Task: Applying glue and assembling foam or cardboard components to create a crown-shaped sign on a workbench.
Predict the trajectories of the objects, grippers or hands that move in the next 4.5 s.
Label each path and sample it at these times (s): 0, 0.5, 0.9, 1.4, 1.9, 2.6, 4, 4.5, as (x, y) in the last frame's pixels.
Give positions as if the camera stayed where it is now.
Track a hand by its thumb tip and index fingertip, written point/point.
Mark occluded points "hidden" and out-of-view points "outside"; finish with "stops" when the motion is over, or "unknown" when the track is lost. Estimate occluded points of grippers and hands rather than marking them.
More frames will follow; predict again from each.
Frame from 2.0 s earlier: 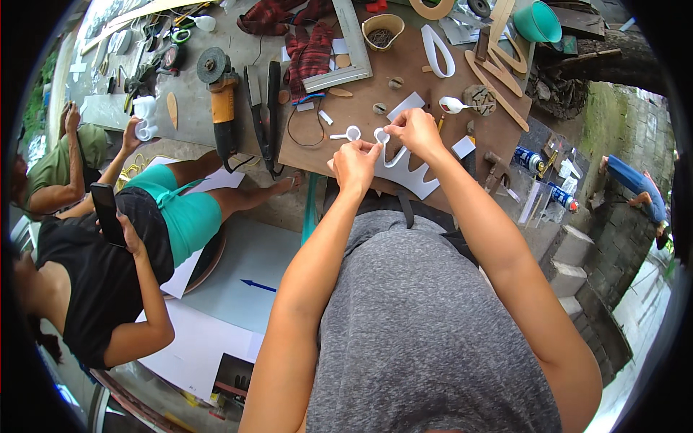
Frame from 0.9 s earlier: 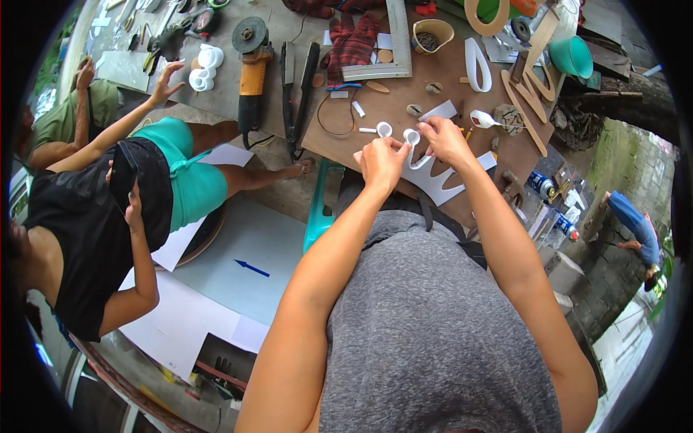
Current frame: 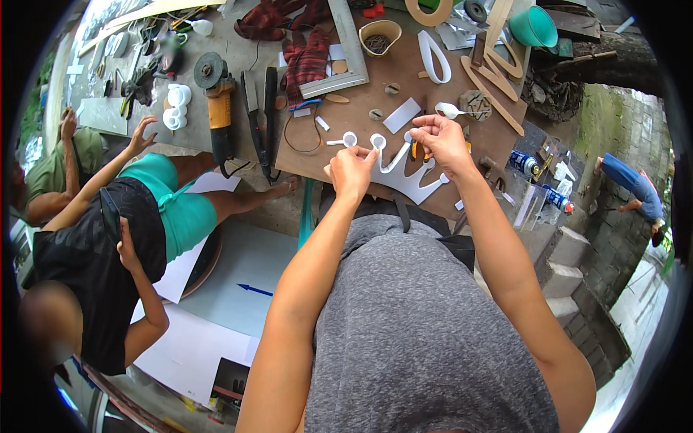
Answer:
right hand: (416, 131)/(417, 125) (418, 132)/(415, 132) (379, 137)/(387, 131) (375, 137)/(388, 127) (381, 139)/(393, 128) (381, 146)/(389, 132) (385, 142)/(389, 134) (394, 148)/(394, 141)

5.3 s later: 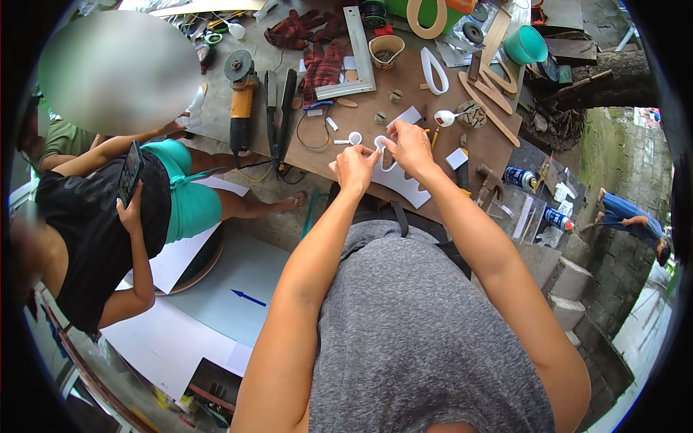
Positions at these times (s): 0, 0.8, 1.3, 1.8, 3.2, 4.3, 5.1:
small white glue bottle with long nozzle: (445, 118) (445, 118) (445, 118) (445, 118) (445, 118) (450, 121) (426, 143)
right hand: (384, 142)/(392, 133) (385, 138)/(397, 134) (392, 133)/(398, 132) (398, 145)/(390, 136) (394, 144)/(386, 142) (457, 133)/(466, 119) (421, 156)/(424, 139)

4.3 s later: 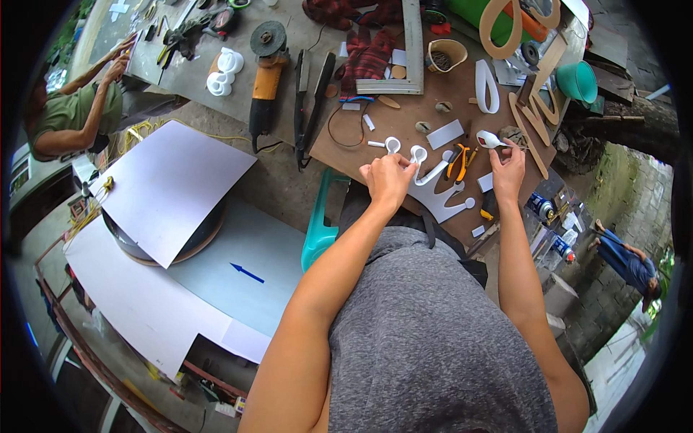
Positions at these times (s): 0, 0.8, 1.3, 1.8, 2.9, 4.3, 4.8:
small white glue bottle with long nozzle: (488, 140) (468, 168) (446, 212) (437, 209) (447, 204) (486, 132) (486, 132)
left hand: (415, 165)/(406, 167) (409, 163)/(398, 164) (406, 163)/(391, 161) (405, 163)/(390, 161) (406, 163)/(391, 161) (413, 166)/(403, 167) (415, 167)/(405, 169)
right hand: (491, 151)/(504, 139) (458, 177)/(463, 159) (440, 219)/(444, 206) (431, 216)/(433, 206) (441, 207)/(437, 200) (461, 151)/(469, 157) (420, 150)/(433, 153)

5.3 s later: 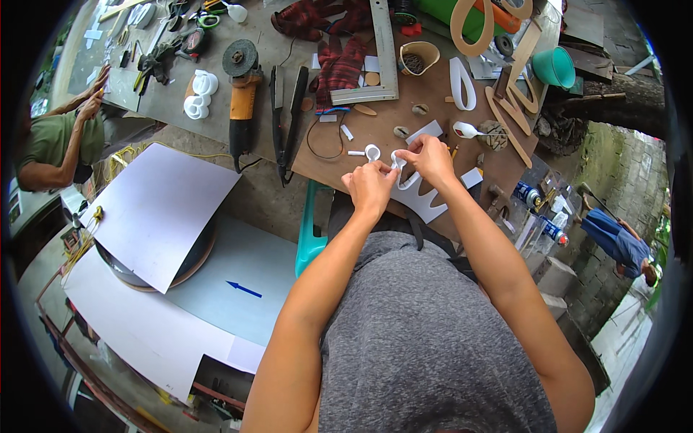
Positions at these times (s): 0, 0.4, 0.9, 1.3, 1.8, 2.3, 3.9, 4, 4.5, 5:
left hand: (397, 171)/(388, 173) (396, 171)/(386, 172) (391, 171)/(380, 173) (389, 171)/(377, 172) (388, 170)/(374, 170) (384, 168)/(370, 169) (377, 182)/(369, 181) (367, 182)/(360, 182) (359, 177)/(355, 172) (381, 155)/(379, 150)
right hand: (397, 154)/(414, 153) (395, 156)/(413, 153) (397, 155)/(414, 151) (397, 156)/(413, 152) (405, 152)/(411, 150) (400, 163)/(395, 160) (414, 160)/(403, 152) (414, 160)/(403, 152) (422, 152)/(410, 146) (454, 190)/(446, 182)

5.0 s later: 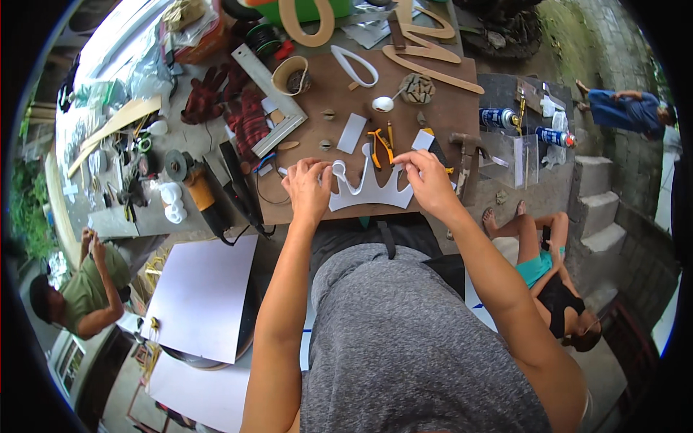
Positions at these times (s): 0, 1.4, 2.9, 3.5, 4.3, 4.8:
left hand: (330, 170)/(327, 166) (274, 221)/(271, 218) (274, 229)/(270, 226) (281, 230)/(277, 226) (287, 232)/(283, 228) (289, 234)/(285, 229)
right hand: (409, 164)/(398, 161) (509, 155)/(515, 151) stops

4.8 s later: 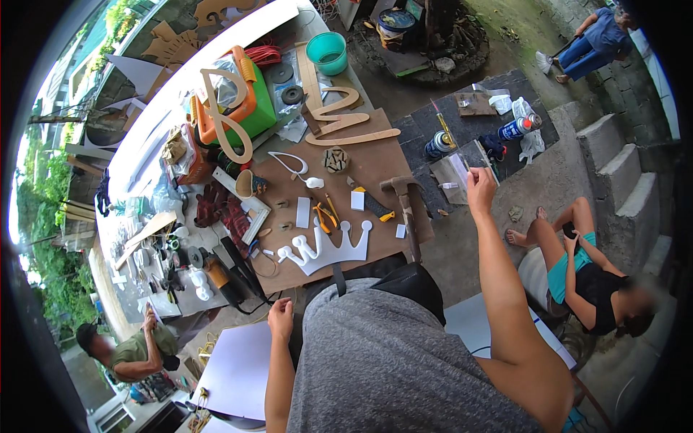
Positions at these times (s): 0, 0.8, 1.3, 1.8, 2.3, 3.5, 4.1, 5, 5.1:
thin metal tool with wooden handle: (469, 171) (469, 171) (470, 171) (474, 171) (482, 184) (286, 285) (291, 274) stops
left hand: (290, 302)/(288, 299) (290, 302)/(288, 299) (291, 303)/(290, 300) (295, 304)/(293, 302) (282, 291)/(281, 287) (291, 256)/(288, 247) (295, 255)/(293, 248) stops
right hand: (470, 173)/(471, 170) (469, 173)/(471, 170) (470, 172)/(472, 170) (472, 170)/(474, 167) (478, 170)/(477, 158) (285, 292)/(283, 278) (286, 279)/(290, 269) unknown

